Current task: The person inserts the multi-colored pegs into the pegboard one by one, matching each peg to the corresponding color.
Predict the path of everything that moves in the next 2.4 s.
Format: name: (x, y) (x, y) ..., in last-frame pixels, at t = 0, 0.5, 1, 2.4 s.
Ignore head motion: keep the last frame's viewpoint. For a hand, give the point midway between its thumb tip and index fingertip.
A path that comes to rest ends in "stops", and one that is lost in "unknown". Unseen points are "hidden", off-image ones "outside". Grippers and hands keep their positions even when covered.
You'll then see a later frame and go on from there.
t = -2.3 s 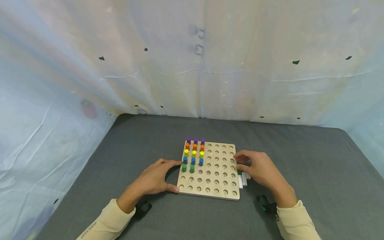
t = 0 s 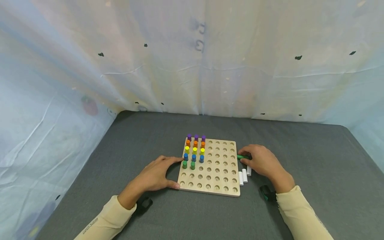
green peg: (244, 157) (243, 154) (242, 148) (204, 160)
right hand: (237, 159) (238, 153) (238, 150) (201, 162)

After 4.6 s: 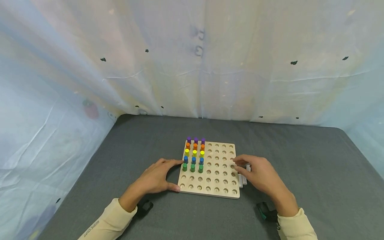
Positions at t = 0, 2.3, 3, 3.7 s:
white peg: (248, 169) (249, 169) (246, 166) (208, 169)
right hand: (232, 167) (246, 170) (243, 166) (204, 172)

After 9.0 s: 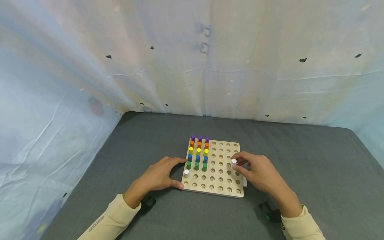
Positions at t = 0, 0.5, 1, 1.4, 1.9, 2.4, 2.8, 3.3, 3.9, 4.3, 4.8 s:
white peg: (234, 164) (203, 170) (196, 172) stops
white peg: (245, 182) (245, 182) (245, 182) (245, 182) (245, 182) (245, 182) (245, 179) (249, 177) (249, 177) (249, 177) (251, 171)
right hand: (230, 165) (200, 172) (192, 176) (192, 177) (211, 176) (242, 179) (241, 180) (247, 177) (246, 178) (242, 179) (245, 170)

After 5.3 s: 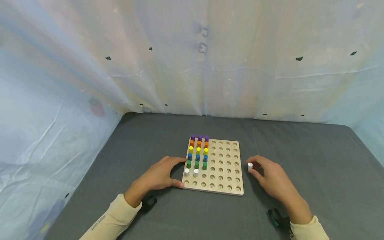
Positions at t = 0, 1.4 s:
white peg: (250, 167) (219, 168)
right hand: (245, 168) (215, 169)

